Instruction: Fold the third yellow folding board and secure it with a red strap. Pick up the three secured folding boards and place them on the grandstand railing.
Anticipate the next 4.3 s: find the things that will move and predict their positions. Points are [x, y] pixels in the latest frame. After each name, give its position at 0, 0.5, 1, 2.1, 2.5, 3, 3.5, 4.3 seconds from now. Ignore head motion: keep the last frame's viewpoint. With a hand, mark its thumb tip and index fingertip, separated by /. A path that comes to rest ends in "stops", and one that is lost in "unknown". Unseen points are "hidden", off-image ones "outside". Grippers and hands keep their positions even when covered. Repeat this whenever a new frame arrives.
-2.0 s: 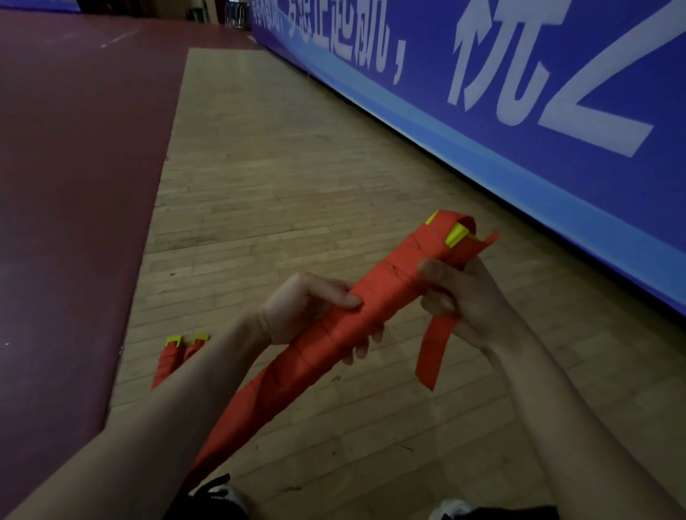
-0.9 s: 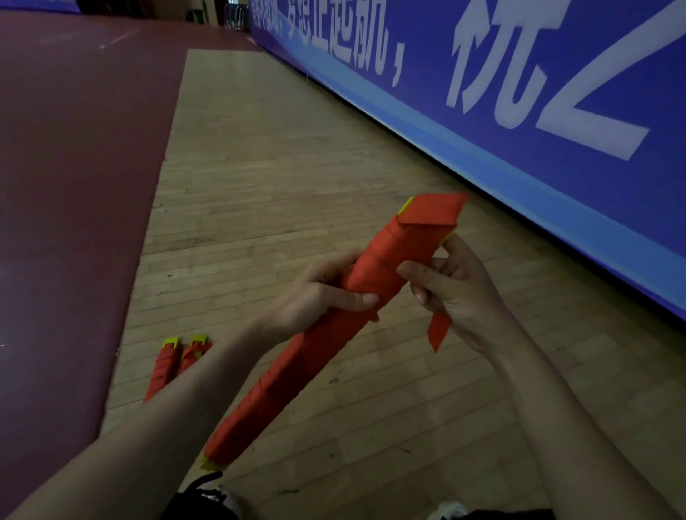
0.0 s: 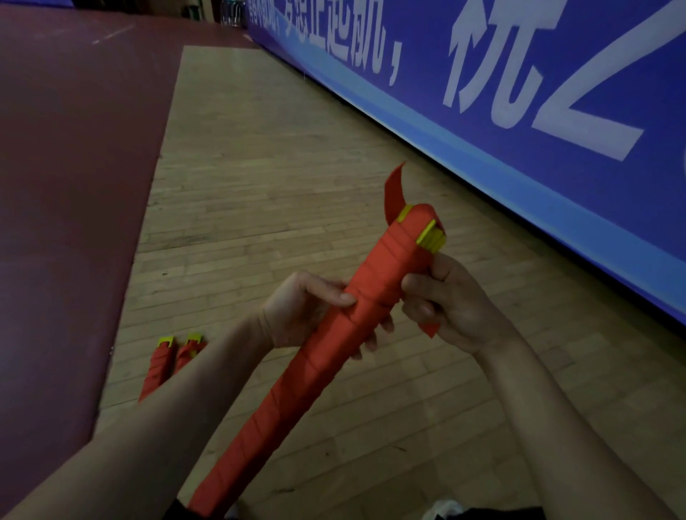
yellow folding board wrapped in red strap: [322, 357] [348, 329] [330, 318] [316, 295] [327, 301] [261, 298] [199, 374] [215, 389]
yellow folding board wrapped in red strap: [153, 382] [153, 382] [153, 382] [153, 382] [153, 382] [153, 382] [153, 382] [152, 410]
yellow folding board wrapped in red strap: [184, 358] [184, 358] [184, 358] [184, 358] [184, 358] [184, 358] [184, 358] [168, 407]
left hand: [362, 305]/[397, 306] [391, 301]/[382, 267] [368, 296]/[369, 250] [345, 310]/[365, 290] [343, 328]/[354, 293] [254, 321]/[261, 285] [158, 421]/[145, 396] [195, 453]/[176, 460]
right hand: [397, 277]/[395, 270] [391, 240]/[391, 232] [397, 256]/[395, 236] [392, 292]/[375, 327] [390, 327]/[379, 328] [284, 324]/[283, 325] [196, 421]/[203, 417] [214, 466]/[224, 454]

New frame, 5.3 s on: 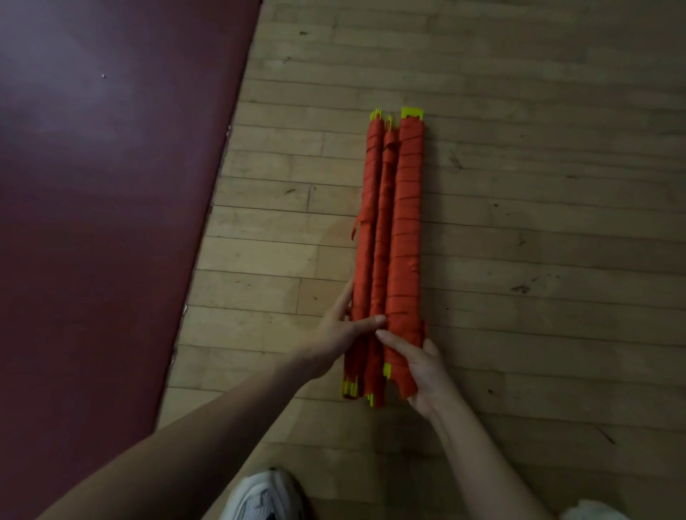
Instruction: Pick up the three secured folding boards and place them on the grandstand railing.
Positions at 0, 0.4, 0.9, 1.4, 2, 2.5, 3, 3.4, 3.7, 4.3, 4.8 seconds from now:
yellow folding board wrapped in red strap: [405, 252] [427, 201] [661, 90] hidden hidden hidden hidden hidden hidden hidden hidden
yellow folding board wrapped in red strap: [363, 255] [378, 204] [532, 115] hidden hidden hidden hidden hidden hidden hidden hidden
yellow folding board wrapped in red strap: [381, 261] [401, 212] [590, 111] hidden hidden hidden hidden hidden hidden hidden hidden
left hand: [387, 320]/[372, 279] [402, 258]/[393, 245] [609, 153]/[569, 154] unknown
right hand: [375, 333]/[380, 321] [392, 279]/[399, 266] [596, 178]/[606, 163] unknown

